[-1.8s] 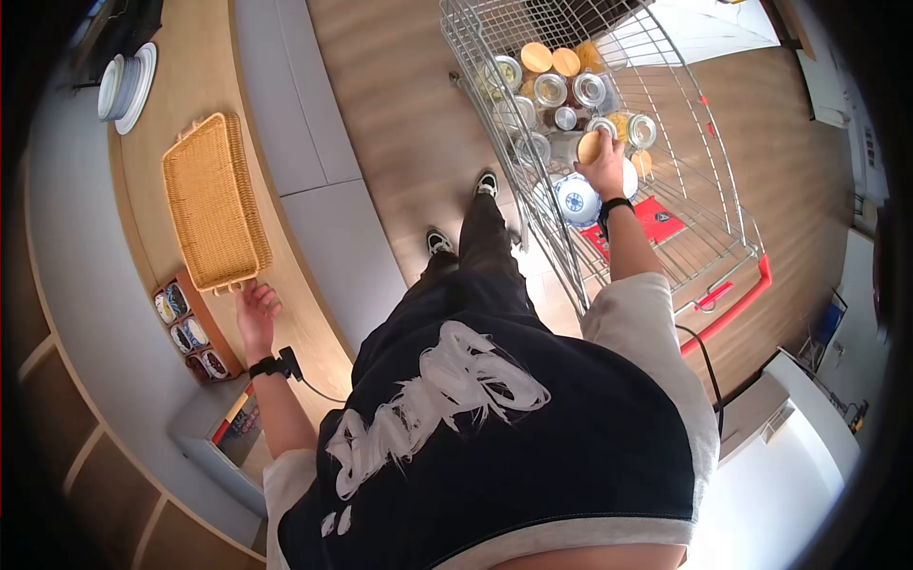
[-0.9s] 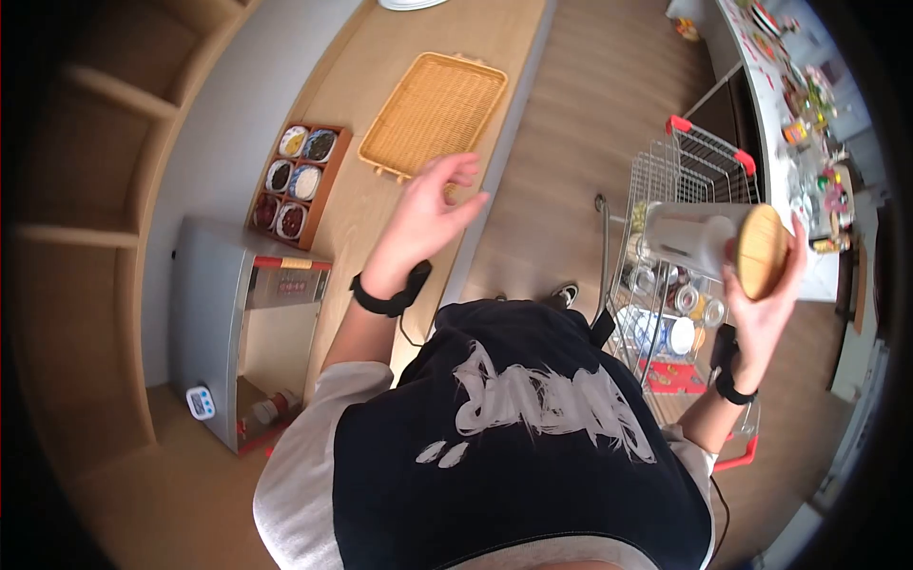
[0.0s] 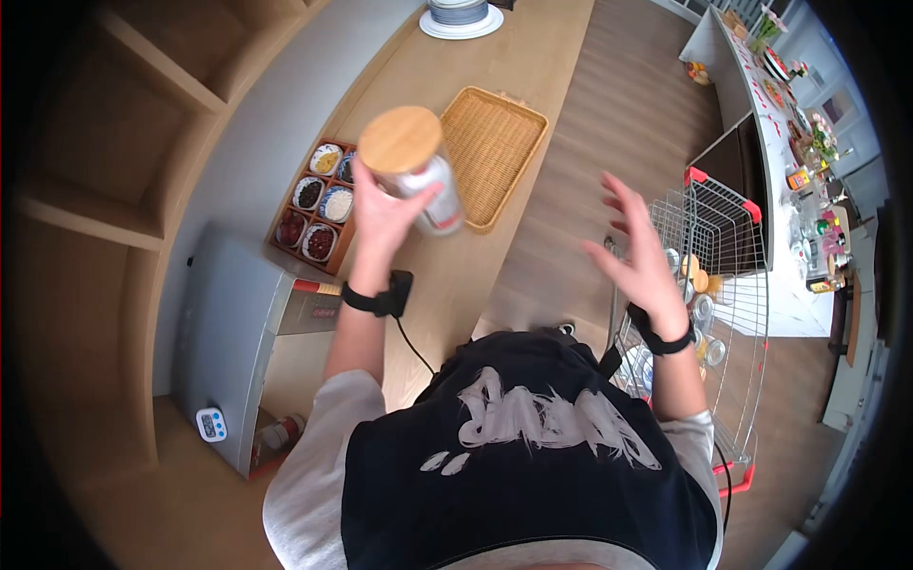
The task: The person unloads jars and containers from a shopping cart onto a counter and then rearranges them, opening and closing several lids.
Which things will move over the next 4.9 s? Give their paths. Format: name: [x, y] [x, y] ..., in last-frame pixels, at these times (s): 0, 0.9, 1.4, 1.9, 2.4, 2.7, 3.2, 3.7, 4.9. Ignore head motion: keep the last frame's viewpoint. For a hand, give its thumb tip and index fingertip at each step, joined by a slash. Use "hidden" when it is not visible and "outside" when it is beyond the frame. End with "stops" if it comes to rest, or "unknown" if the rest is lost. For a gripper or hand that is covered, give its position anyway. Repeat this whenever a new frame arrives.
tall glass canister with wooden lid and red label: [418, 174] [395, 100] [392, 111] [394, 114] [400, 119] [402, 117] [404, 118] [406, 113] [392, 117]
left hand: [441, 185]/[385, 140] [405, 95]/[359, 82] [405, 107]/[359, 91] [383, 92]/[326, 70] [378, 105]/[380, 77] [388, 106]/[384, 76] [400, 95]/[398, 68] [401, 85]/[391, 66] [376, 73]/[365, 69]
right hand: [589, 247]/[610, 176] [656, 385]/[663, 376] [658, 379]/[664, 371] [652, 378]/[658, 370] [644, 383]/[647, 377] [646, 379]/[650, 371] [648, 373]/[651, 367] [642, 378]/[643, 371] [637, 381]/[639, 374]

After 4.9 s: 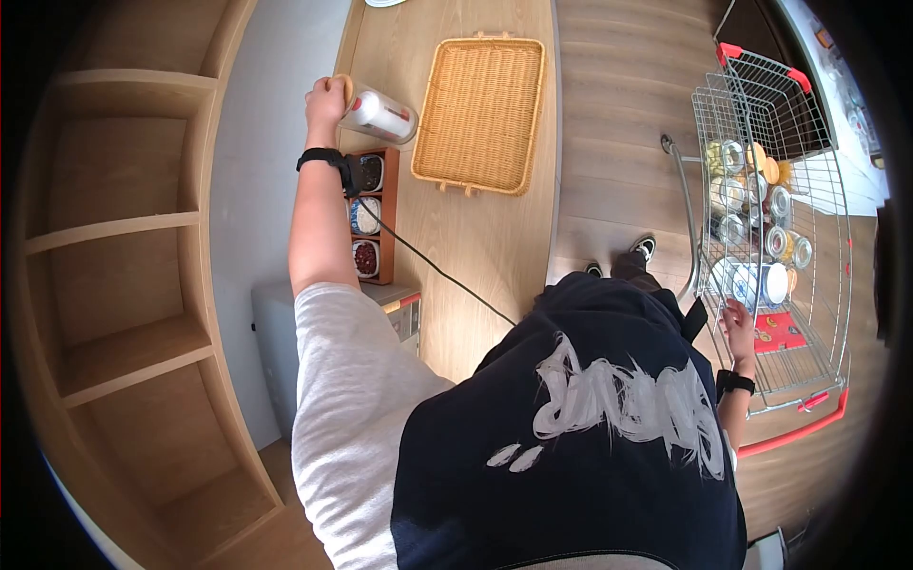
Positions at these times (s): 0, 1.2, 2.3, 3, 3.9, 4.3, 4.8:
tall glass canister with wooden lid and red label: [375, 111] [370, 119] [355, 112] stops
glass jar with dark contents: [726, 228] [726, 228] [726, 228] [726, 228] [726, 228] [727, 224] [749, 228]
left hand: [336, 79]/[326, 78] [352, 93]/[321, 85] [468, 84]/[481, 79] [544, 115]/[537, 105] [583, 120]/[580, 115] [576, 121]/[573, 115] [573, 102]/[573, 101]
right hand: [726, 311]/[727, 301] [728, 306]/[729, 295] [788, 270]/[788, 262] [755, 293]/[751, 292] [752, 241]/[757, 234] [723, 234]/[739, 221] [745, 235]/[763, 231]

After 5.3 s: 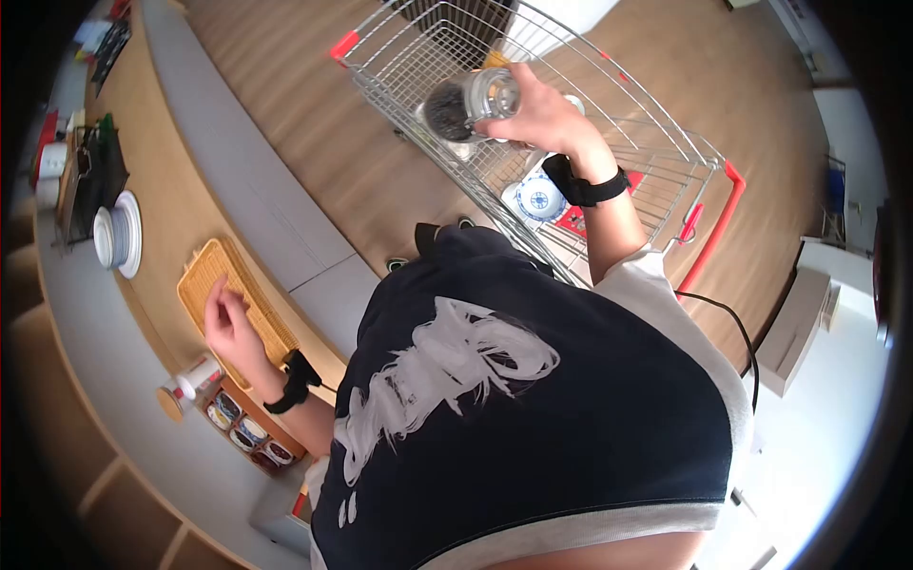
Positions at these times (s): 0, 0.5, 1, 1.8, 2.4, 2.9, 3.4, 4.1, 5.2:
glass jar with dark contents: [472, 104] [251, 271] [211, 338] [168, 339] [182, 337] stops
glass jar with white grains: [456, 147] [456, 147] [456, 147] [456, 147] [456, 147] [456, 147] [456, 147] [454, 146] [305, 236]
left hand: [225, 293]/[222, 279] [293, 288]/[205, 249] [215, 331]/[175, 332] [161, 329]/[145, 352] [182, 332]/[172, 332] [174, 332]/[174, 340] [222, 360]/[198, 350] [265, 370]/[253, 354] [306, 288]/[230, 205]
right hand: [485, 129]/[510, 69] [268, 303]/[250, 228] [246, 278]/[220, 248] [482, 181]/[484, 170] [507, 183]/[510, 166] [531, 147]/[531, 137] [480, 153]/[469, 128] [457, 159]/[460, 128] [322, 261]/[244, 217]

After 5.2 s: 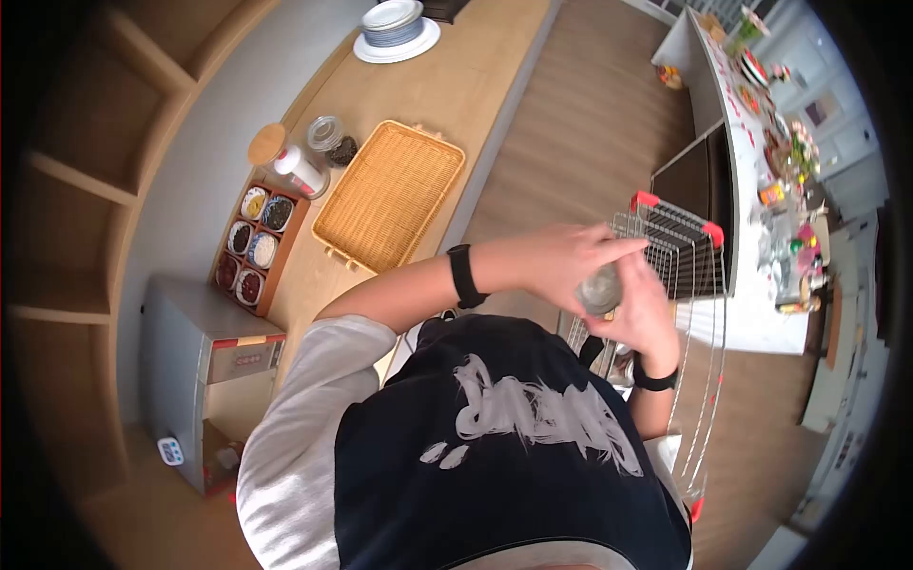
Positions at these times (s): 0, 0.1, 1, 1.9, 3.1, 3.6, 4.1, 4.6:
glass jar with white grains: [598, 288] [564, 273] [372, 78] [351, 107] stops
large glass jar with short yellow pasta: [660, 378] [660, 378] [660, 378] [660, 378] [663, 373] [693, 378] [745, 268] [484, 104]
left hand: [590, 317]/[642, 239] [561, 302]/[607, 214] [379, 68]/[352, 49] [355, 93]/[345, 93] [350, 131]/[345, 124] [399, 129]/[393, 111] [337, 164]/[334, 156] [298, 223]/[292, 214]
right hand: [593, 313]/[614, 241] [566, 295]/[583, 222] [583, 280]/[592, 259] [612, 427]/[617, 425] [661, 370]/[676, 386] [690, 380]/[719, 386] [758, 280]/[791, 268] [495, 103]/[497, 60]

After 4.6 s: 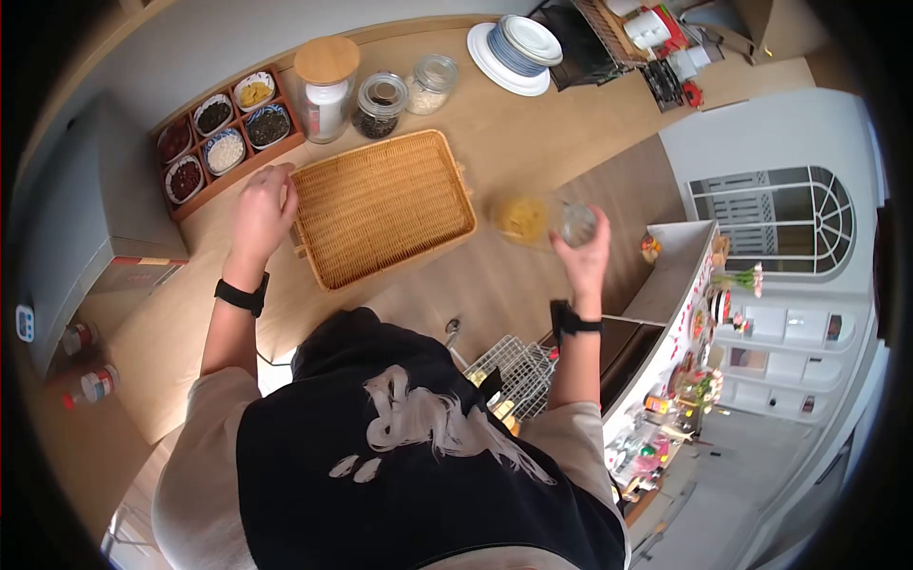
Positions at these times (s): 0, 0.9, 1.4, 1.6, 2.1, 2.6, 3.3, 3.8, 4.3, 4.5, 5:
large glass jar with short yellow pasta: [542, 221] [490, 93] stops
clear rectangular container of spaghetti: [512, 431] [512, 431] [512, 431] [512, 431] [512, 431] [514, 435] [535, 459] [583, 402] [486, 283] [377, 190] [318, 176]
left hand: [289, 185]/[291, 168] [265, 192]/[267, 180] [338, 193]/[343, 181] [402, 212]/[411, 200] [513, 286]/[518, 279] [544, 323]/[545, 315] [515, 304]/[522, 296] [550, 374]/[599, 341] [460, 328]/[468, 263] [377, 242]/[339, 180] [315, 193]/[295, 143]
right hand: [555, 235]/[592, 207] [492, 78]/[527, 59] [546, 168]/[560, 153] [580, 326]/[584, 319] [505, 464]/[509, 467] [522, 449]/[517, 456] [536, 473]/[532, 470] [598, 438]/[607, 418] [546, 333]/[535, 301] [560, 337]/[553, 311] [520, 413]/[514, 410]

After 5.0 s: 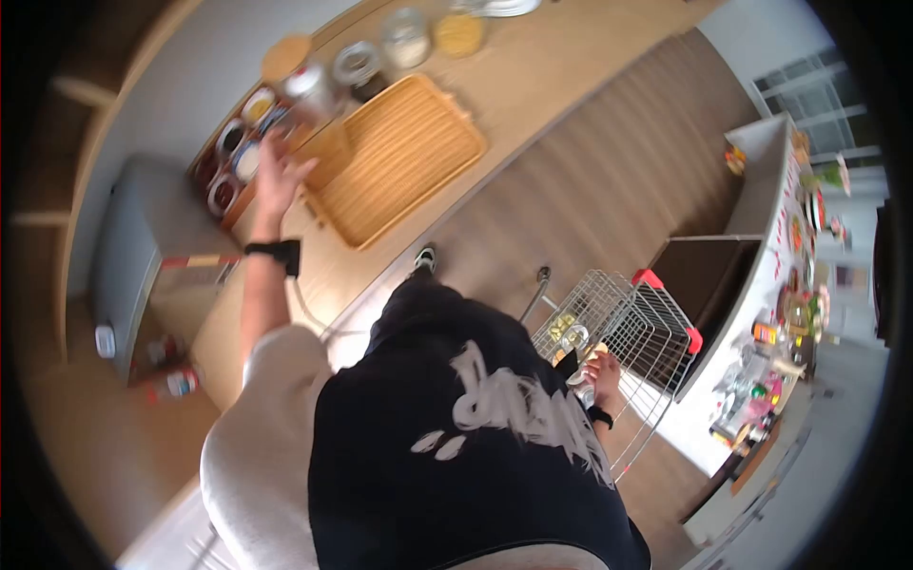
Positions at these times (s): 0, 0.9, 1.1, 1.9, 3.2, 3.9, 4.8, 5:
clear rectangular container of spaghetti: [314, 148] [335, 166] [374, 181] [374, 181] [307, 149] stops
glass jar with tan pieces: [573, 368] [573, 368] [574, 363] [565, 361] [519, 150] [367, 114] [362, 124] [362, 124]
left hand: [313, 163]/[282, 130] [334, 210]/[329, 205] [416, 211]/[416, 206] [389, 239]/[401, 213] [310, 188]/[274, 161] [310, 182]/[287, 153] [296, 211]/[293, 209] [348, 205]/[345, 208]
right hand: [601, 352]/[595, 350] [588, 401]/[595, 397] [589, 369]/[605, 366] [568, 359]/[587, 373] [514, 167]/[544, 117] [363, 125]/[340, 83] [577, 174]/[587, 146] [658, 313]/[658, 311]

